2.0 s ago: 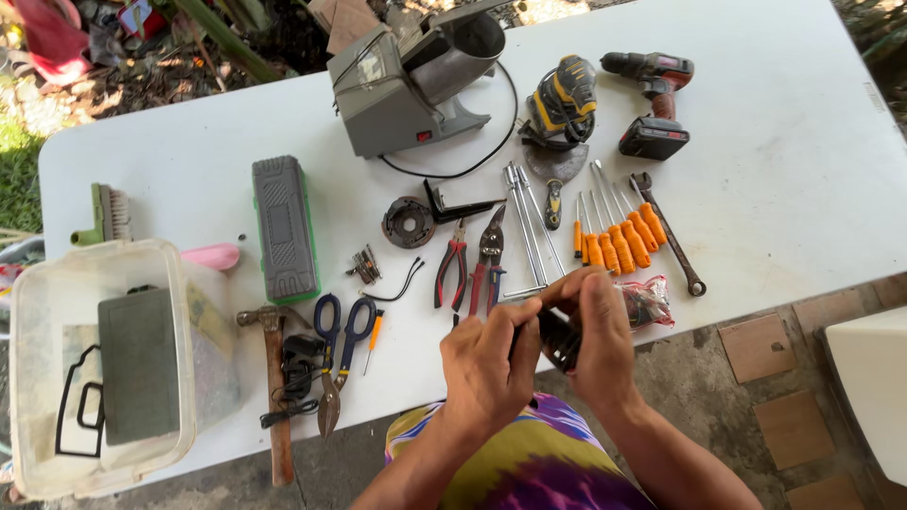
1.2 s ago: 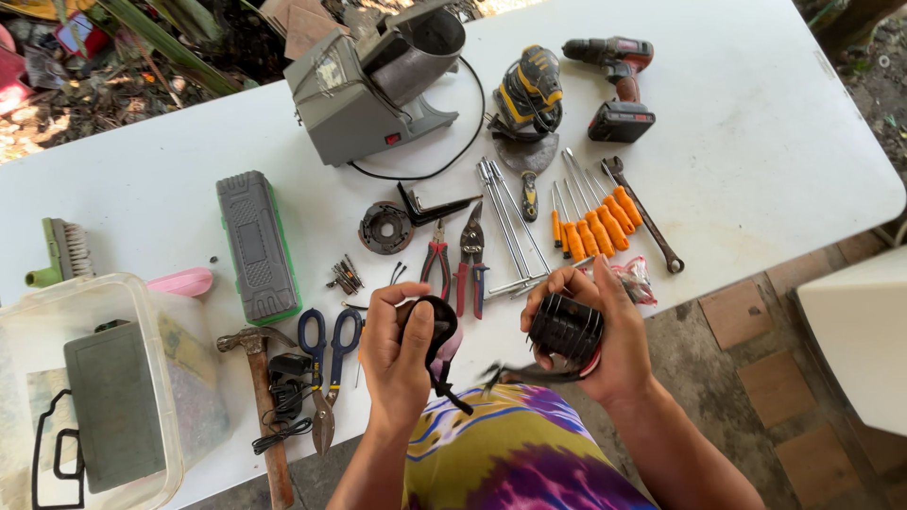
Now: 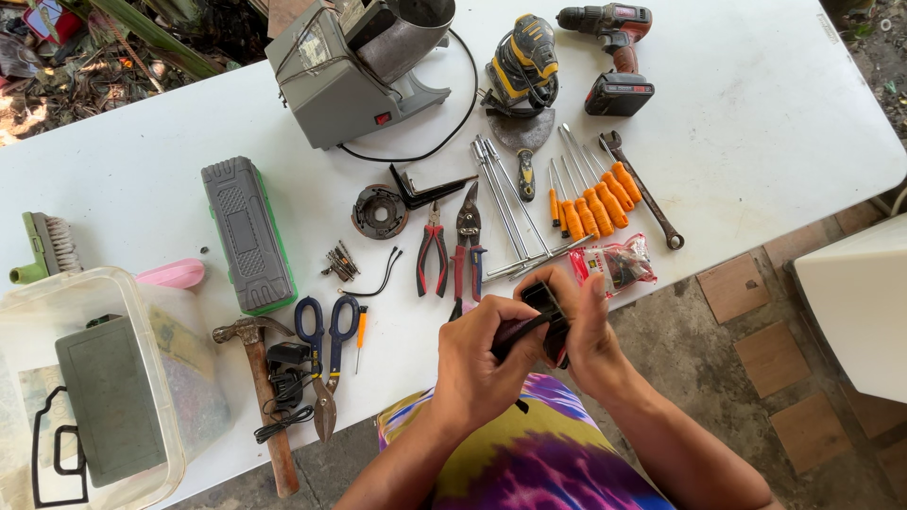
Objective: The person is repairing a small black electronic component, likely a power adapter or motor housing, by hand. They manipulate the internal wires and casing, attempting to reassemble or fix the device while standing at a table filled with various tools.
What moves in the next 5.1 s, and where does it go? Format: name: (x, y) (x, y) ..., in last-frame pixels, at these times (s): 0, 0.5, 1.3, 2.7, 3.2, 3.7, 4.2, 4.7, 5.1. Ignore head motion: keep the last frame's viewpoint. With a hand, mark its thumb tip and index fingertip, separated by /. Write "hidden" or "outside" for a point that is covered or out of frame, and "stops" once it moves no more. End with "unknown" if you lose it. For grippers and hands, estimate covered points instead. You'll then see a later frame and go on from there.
black finned electronic module with cable: (547, 315) (545, 318) (548, 316) (636, 451) (630, 442) (610, 396) (544, 336) (488, 313) (481, 312)
black and pink cloth: (513, 337) (517, 336) (512, 334) (612, 432) (555, 358) (566, 412) (521, 354) (476, 344) (444, 337)
left hand: (542, 329)/(527, 317) (531, 310)/(526, 312) (536, 320)/(524, 299) (643, 451)/(640, 434) (577, 369)/(573, 362) (569, 426)/(592, 401) (544, 354)/(541, 344) (484, 315)/(474, 317) (457, 316)/(451, 301)
right hand: (602, 273)/(525, 299) (592, 276)/(518, 302) (601, 269)/(524, 298) (707, 466)/(630, 415) (700, 470)/(622, 412) (673, 410)/(599, 371) (610, 334)/(521, 316) (514, 277)/(461, 308) (488, 315)/(449, 279)

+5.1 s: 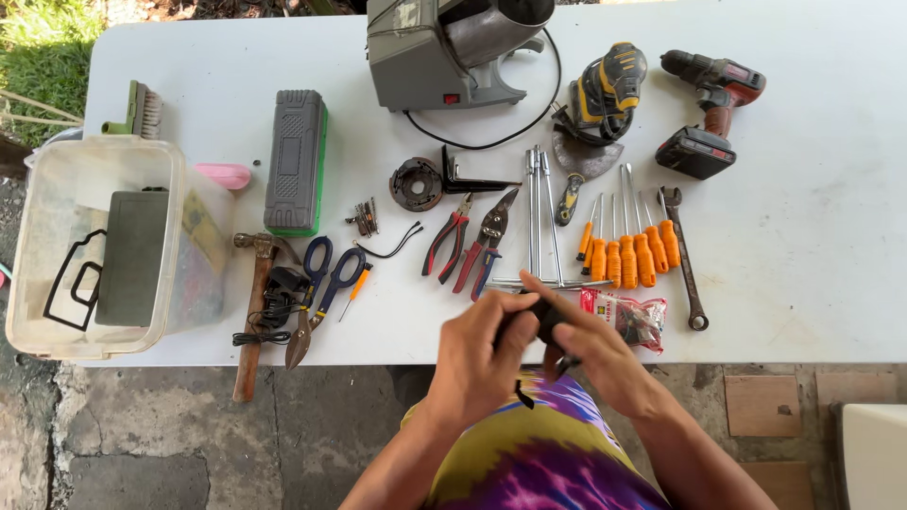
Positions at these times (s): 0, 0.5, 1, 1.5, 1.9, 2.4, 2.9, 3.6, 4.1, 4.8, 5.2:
black finned electronic module with cable: (550, 323) (538, 332) (514, 343) (500, 334) (436, 315) (382, 343) (358, 321) (347, 303) (357, 291) (356, 298) (367, 305)
black and pink cloth: (510, 333) (516, 372) (503, 373) (488, 371) (410, 357) (304, 308) (310, 327) (313, 305) (298, 310) (308, 302) (314, 322)
left hand: (529, 319)/(529, 302) (515, 318)/(505, 316) (490, 320)/(482, 322) (479, 320)/(473, 321) (408, 302)/(406, 299) (290, 278)/(297, 284) (332, 316)/(317, 310) (323, 301)/(312, 296) (320, 305)/(310, 290) (334, 301)/(325, 292) (330, 296)/(327, 288)
right hand: (558, 328)/(527, 281) (559, 317)/(521, 297) (534, 329)/(498, 315) (520, 319)/(489, 301) (452, 305)/(428, 292) (403, 309)/(369, 307) (366, 311)/(364, 288) (350, 293)/(357, 267) (364, 281)/(365, 258) (356, 297)/(358, 268) (383, 291)/(374, 260)

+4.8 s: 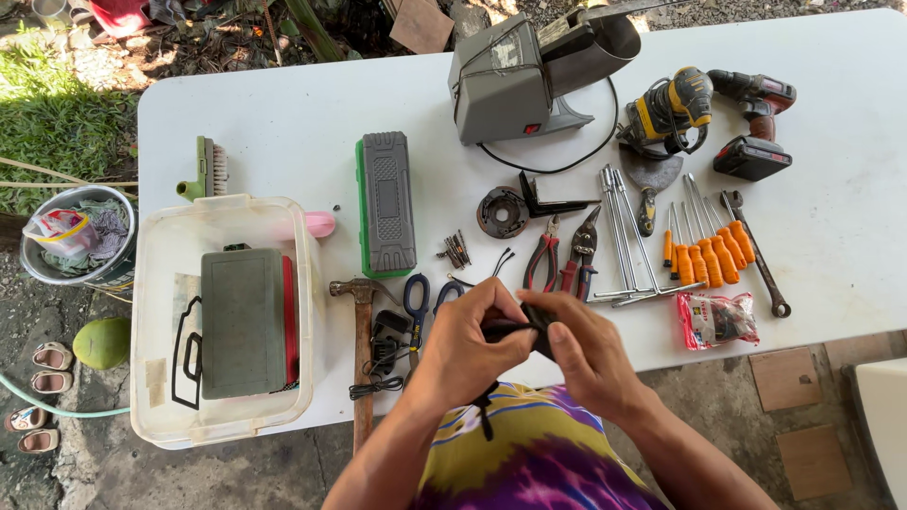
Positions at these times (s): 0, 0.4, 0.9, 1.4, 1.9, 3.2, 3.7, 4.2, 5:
black finned electronic module with cable: (543, 329) (574, 333) (564, 315) (574, 312) (593, 299) (688, 282) (599, 299) (540, 374) (552, 388)
black and pink cloth: (499, 340) (497, 359) (527, 376) (534, 371) (498, 359) (498, 365) (455, 345) (464, 347) (467, 354)
left hand: (532, 334)/(515, 327) (510, 331)/(501, 323) (568, 362)/(549, 354) (564, 359)/(545, 349) (509, 341)/(499, 335) (530, 367)/(508, 299) (446, 302)/(452, 295) (461, 298)/(466, 291) (481, 306)/(488, 295)
right hand: (554, 327)/(528, 299) (614, 316)/(554, 288) (587, 314)/(558, 272) (606, 302)/(575, 273) (639, 270)/(556, 255) (750, 258)/(677, 236) (640, 307)/(604, 273) (548, 318)/(532, 355) (549, 369)/(522, 394)

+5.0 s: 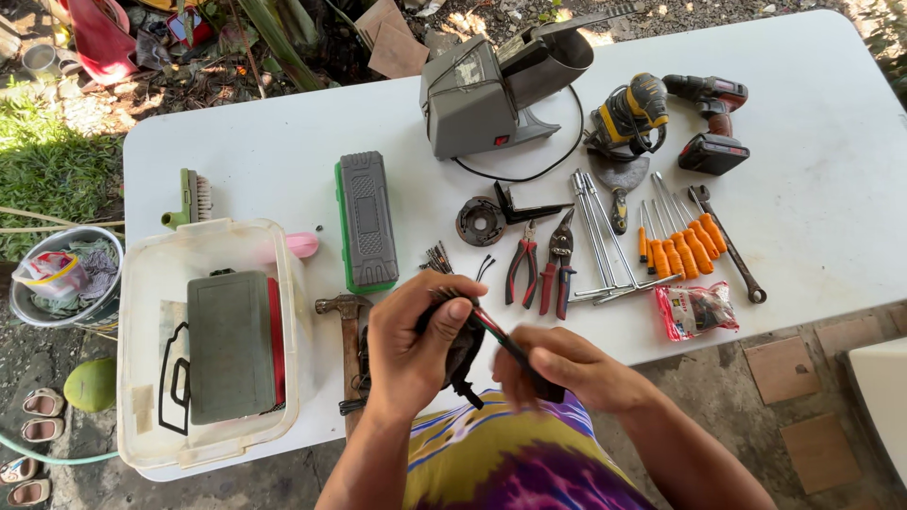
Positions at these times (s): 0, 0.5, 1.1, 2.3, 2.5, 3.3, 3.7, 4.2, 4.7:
black finned electronic module with cable: (543, 375) (528, 372) (523, 401) (566, 304) (591, 301) (631, 316) (649, 308) (657, 313) (670, 295)
black and pink cloth: (459, 347) (471, 366) (491, 319) (521, 360) (497, 359) (592, 315) (642, 314) (624, 303) (640, 322)
left hand: (469, 300)/(476, 290) (478, 320)/(481, 287) (504, 308)/(499, 292) (529, 331)/(515, 321) (504, 344)/(499, 319) (615, 304)/(601, 300) (668, 307)/(637, 305) (651, 292)/(626, 301) (674, 310)/(647, 323)
right hand: (539, 357)/(517, 388) (554, 340)/(525, 365) (554, 358)/(528, 390) (616, 272)/(546, 262) (637, 268)/(579, 266) (665, 267)/(611, 278) (673, 260)/(624, 282) (684, 260)/(632, 283) (720, 251)/(646, 272)

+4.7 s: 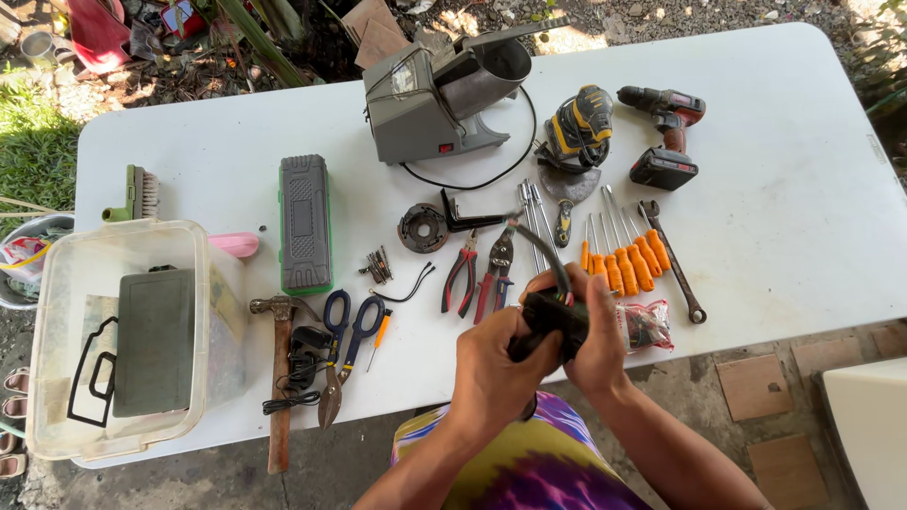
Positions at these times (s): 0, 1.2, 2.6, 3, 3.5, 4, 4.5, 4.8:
black finned electronic module with cable: (557, 322) (570, 350) (546, 372) (567, 354) (584, 345) (559, 342) (564, 342) (541, 363)
black and pink cloth: (524, 348) (524, 384) (518, 361) (506, 363) (518, 375) (487, 368) (445, 343) (493, 363)
left hand: (559, 338)/(531, 350) (556, 364)/(561, 365) (541, 333)/(489, 329) (546, 351)/(500, 344) (551, 367)/(508, 367) (537, 360)/(502, 351) (420, 298)/(427, 318) (486, 334)/(496, 340)
right hand: (605, 280)/(541, 295) (627, 344)/(565, 321) (529, 368)/(550, 317) (594, 303)/(547, 317) (623, 294)/(569, 308) (589, 289)/(542, 305) (606, 287)/(541, 302) (554, 346)/(548, 334)

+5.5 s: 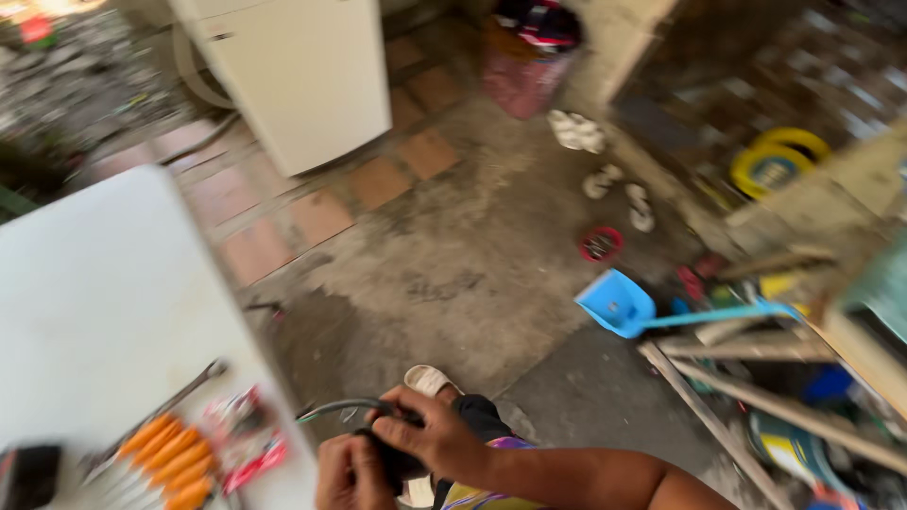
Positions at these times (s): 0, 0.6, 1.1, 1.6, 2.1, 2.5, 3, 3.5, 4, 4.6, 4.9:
black finned electronic module with cable: (400, 450) (421, 413) (396, 394) (391, 416) (364, 392) outside outside outside outside outside outside
black and pink cloth: (380, 460) (375, 432) (350, 407) (336, 472) (363, 481) outside outside outside outside outside outside
left hand: (360, 435)/(371, 431) (378, 416)/(374, 407) (294, 404)/(304, 397) (291, 427)/(306, 412) (305, 481)/(328, 449) outside outside outside outside outside outside
right hand: (381, 428)/(374, 421) (407, 445)/(385, 376) (389, 384)/(388, 354) (383, 403)/(374, 384) (370, 379)/(366, 382) outside outside outside outside outside outside

